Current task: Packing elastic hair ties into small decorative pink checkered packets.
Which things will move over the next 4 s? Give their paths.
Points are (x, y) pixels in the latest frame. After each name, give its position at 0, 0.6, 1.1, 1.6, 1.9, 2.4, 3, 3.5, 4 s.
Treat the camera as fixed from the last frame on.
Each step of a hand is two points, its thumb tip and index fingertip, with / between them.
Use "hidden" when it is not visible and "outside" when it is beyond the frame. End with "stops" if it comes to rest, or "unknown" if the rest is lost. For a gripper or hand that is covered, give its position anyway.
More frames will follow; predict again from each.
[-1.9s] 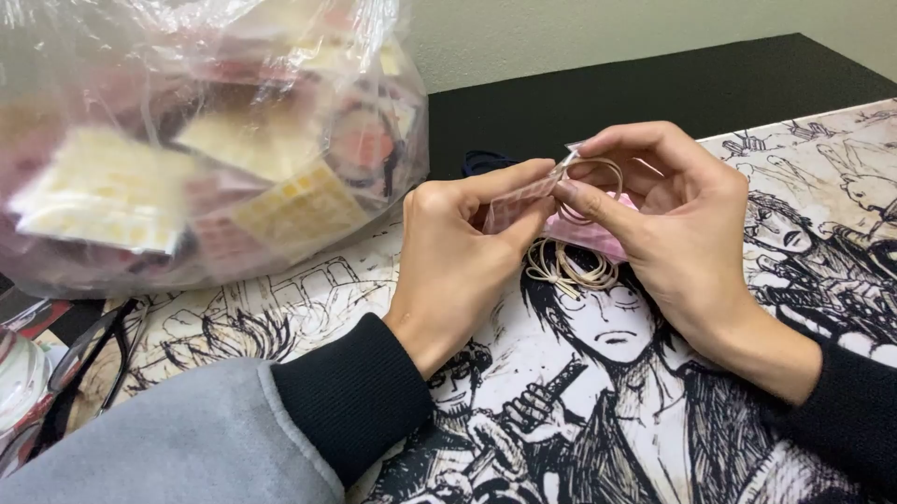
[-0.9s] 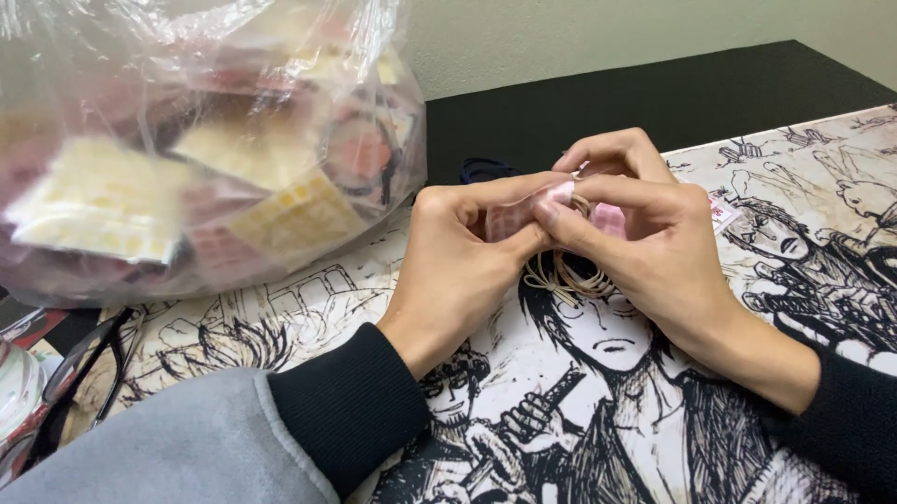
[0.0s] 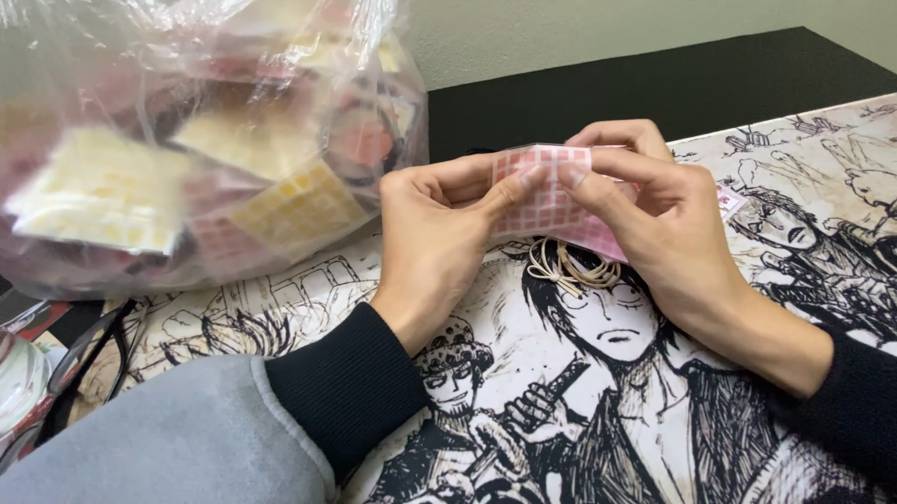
salmon checkered packet: (540, 189) (555, 188) (562, 179) (569, 165) (544, 141) (553, 192) (558, 185) (573, 190) (575, 202)
left hand: (540, 174)/(538, 154) (551, 187)/(546, 159) (542, 160)/(547, 146) (539, 174)/(535, 162) (520, 161)/(512, 143) (552, 177)/(558, 160) (535, 164)/(560, 166) (553, 174)/(560, 159) (552, 183)/(562, 173)
right hand: (570, 181)/(551, 162) (560, 192)/(529, 188) (556, 203)/(530, 185) (567, 187)/(541, 170) (592, 177)/(588, 121) (601, 157)/(586, 132) (605, 147)/(578, 134) (636, 132)/(581, 139) (590, 163)/(565, 162)

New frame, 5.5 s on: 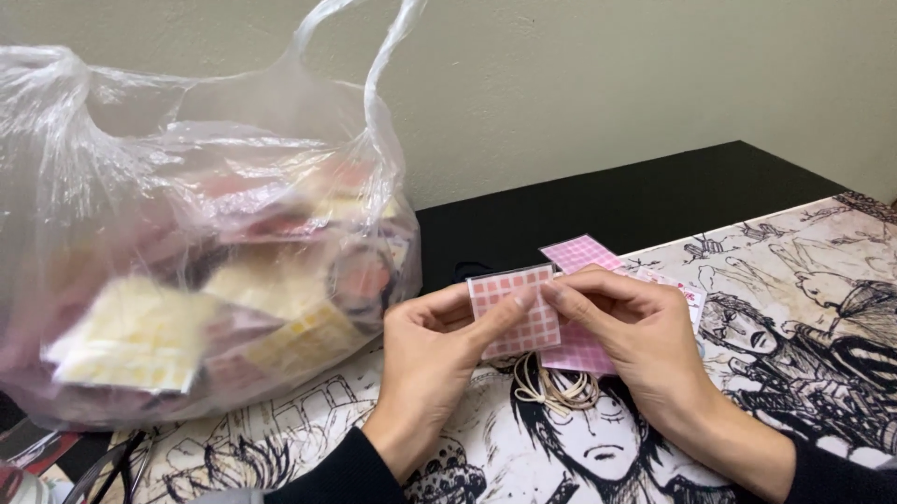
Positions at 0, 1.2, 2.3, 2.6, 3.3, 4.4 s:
salmon checkered packet: (513, 312) (509, 170) hidden hidden hidden hidden
pink checkered cartoon packet: (577, 350) (577, 350) (577, 350) (560, 324) (527, 297) (511, 278)
bunch of tan hair ties: hidden hidden hidden hidden (533, 360) (579, 264)
left hand: (528, 300)/(529, 282) (303, 46)/(362, 36) (566, 353)/(587, 315) (568, 377)/(575, 361) (492, 290)/(494, 272) (501, 281)/(498, 278)
right hand: (557, 301)/(542, 285) (569, 139)/(554, 147) (603, 326)/(594, 301) (568, 425)/(566, 395) (560, 404)/(548, 368) (627, 234)/(594, 248)

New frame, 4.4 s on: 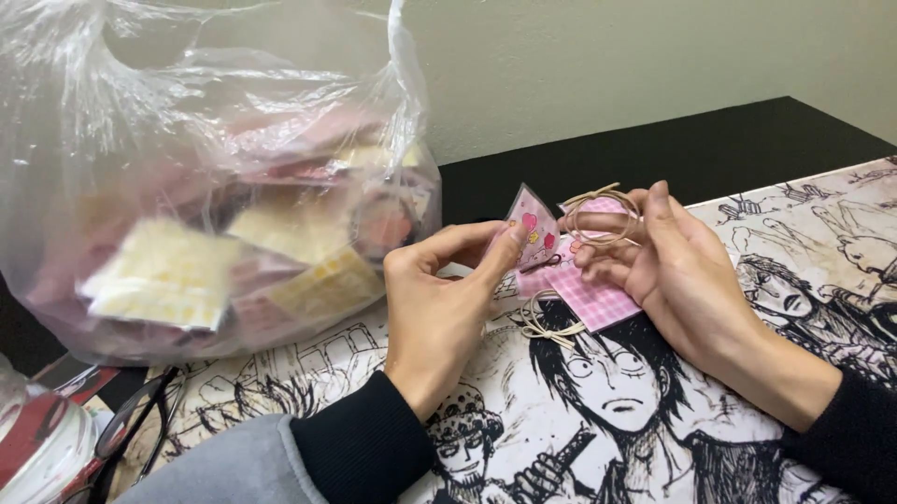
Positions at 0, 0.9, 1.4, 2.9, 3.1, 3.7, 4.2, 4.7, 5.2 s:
pink checkered cartoon packet: (533, 228) (532, 244) (521, 248) (566, 267) (569, 262) (533, 262) (531, 266) (548, 271) (555, 268)
bunch of tan hair ties: (603, 218) (615, 233) (612, 246) (656, 266) (658, 260) (621, 279) (601, 266) (600, 279) (621, 266)
left hand: (522, 230)/(519, 229) (528, 259)/(536, 256) (527, 259)/(529, 262) (545, 266)/(551, 247) (562, 284)/(556, 246) (549, 278)/(554, 254) (546, 286)/(540, 240) (558, 277)/(564, 260) (543, 267)/(549, 249)
right hand: (657, 187)/(620, 203) (620, 215)/(598, 216) (593, 233)/(599, 220) (609, 254)/(612, 232) (612, 249)/(624, 228) (576, 283)/(580, 250) (580, 270)/(577, 234) (565, 280)/(564, 255) (577, 254)/(569, 243)

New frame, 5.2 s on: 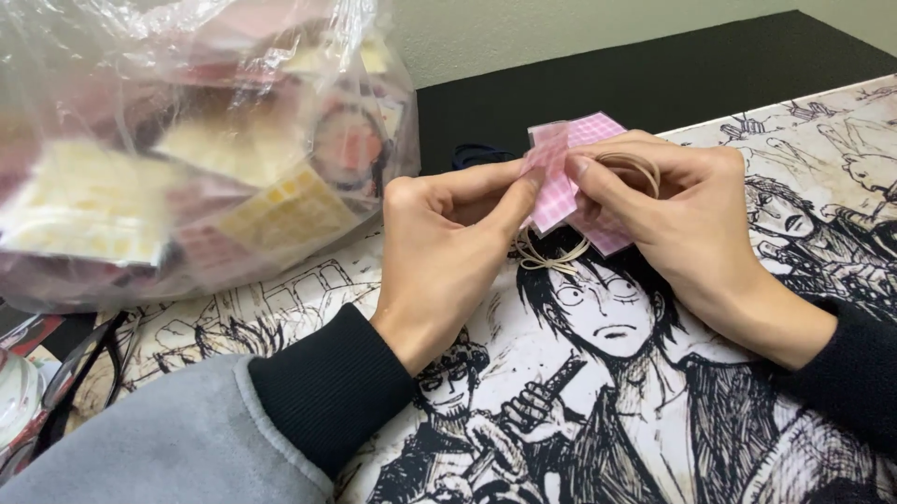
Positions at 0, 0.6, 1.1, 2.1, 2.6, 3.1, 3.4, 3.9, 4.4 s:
pink checkered cartoon packet: (551, 176) (525, 143) (480, 178) (503, 195) (508, 202) (503, 201) (506, 197) (500, 197) (507, 208)
bunch of tan hair ties: (624, 176) (646, 163) (634, 185) (596, 176) (586, 183) (578, 191) (580, 188) (572, 189) (568, 211)
left hand: (536, 178)/(543, 159) (525, 182)/(503, 127) (529, 180)/(531, 181) (550, 203)/(542, 169) (558, 207)/(548, 174) (553, 206)/(547, 173) (564, 206)/(555, 170) (559, 207)/(546, 171) (560, 216)/(556, 182)
right hand: (574, 165)/(566, 154) (591, 155)/(574, 141) (573, 179)/(568, 152) (564, 186)/(564, 160) (562, 199)/(562, 184) (560, 200)/(555, 179) (554, 202)/(561, 174) (554, 201)/(549, 167) (536, 223)/(527, 197)

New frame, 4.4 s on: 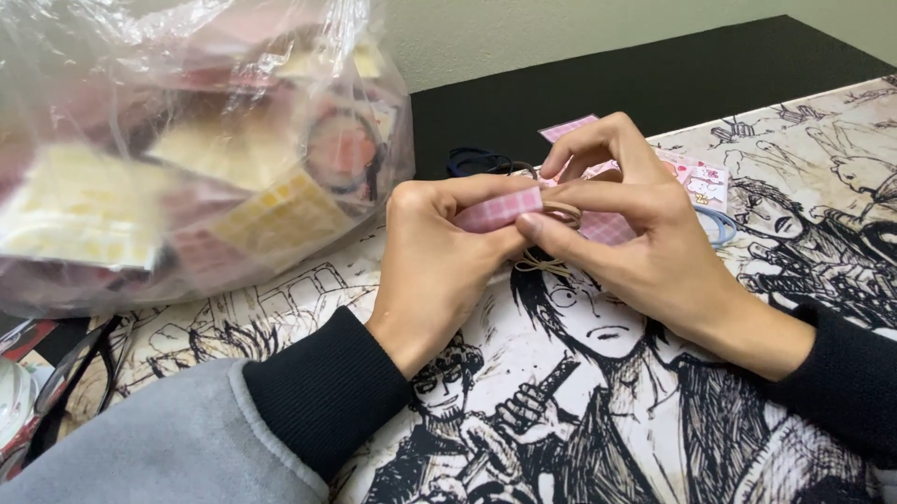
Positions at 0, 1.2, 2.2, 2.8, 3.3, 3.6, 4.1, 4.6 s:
pink checkered cartoon packet: (500, 210) (524, 178) (508, 166) (520, 163) (537, 182) (536, 180) (546, 210) (529, 204)
left hand: (552, 218)/(549, 185) (522, 184)/(520, 160) (495, 158)/(504, 146) (516, 167)/(524, 160) (531, 168)/(543, 169) (524, 172)/(536, 166) (551, 212)/(557, 197) (523, 189)/(532, 187)
right hand: (529, 225)/(520, 199) (562, 186)/(532, 185) (557, 194)/(540, 140) (582, 168)/(563, 144) (593, 154)/(572, 142) (617, 135)/(580, 149) (567, 184)/(543, 192) (564, 190)/(551, 179)

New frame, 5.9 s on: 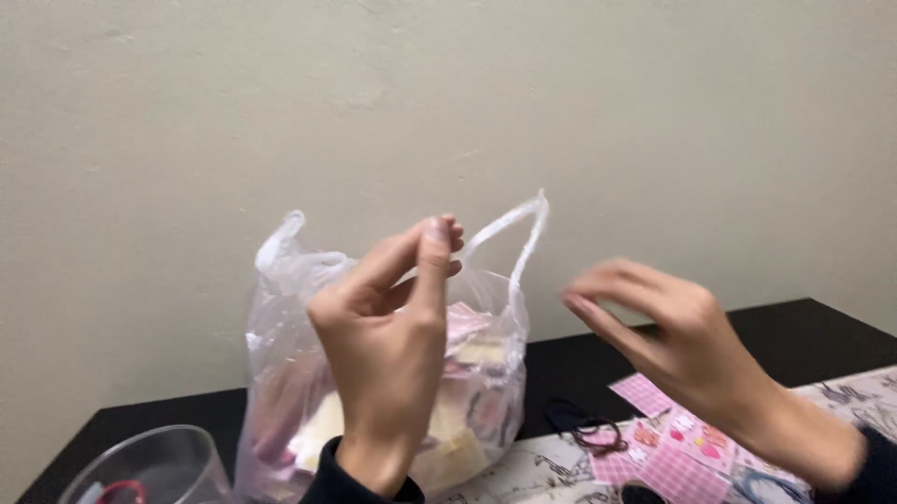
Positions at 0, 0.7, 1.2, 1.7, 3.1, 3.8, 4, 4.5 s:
pink checkered packet: (645, 393) (645, 393) (645, 393) (645, 390) (641, 424) (640, 461) (641, 459) (624, 457)
left hand: (445, 234)/(448, 217) (610, 474)/(614, 431) outside/(631, 438) (681, 499)/(643, 443) (625, 450)/(601, 413) (650, 470)/(637, 449) (638, 452)/(639, 443) (625, 456)/(620, 449)
right hand: (574, 317)/(566, 302) (684, 435)/(645, 418) (654, 392)/(653, 395) (658, 388)/(658, 387) (653, 437)/(649, 393) (644, 453)/(643, 389) (646, 449)/(643, 389) (647, 450)/(639, 395)

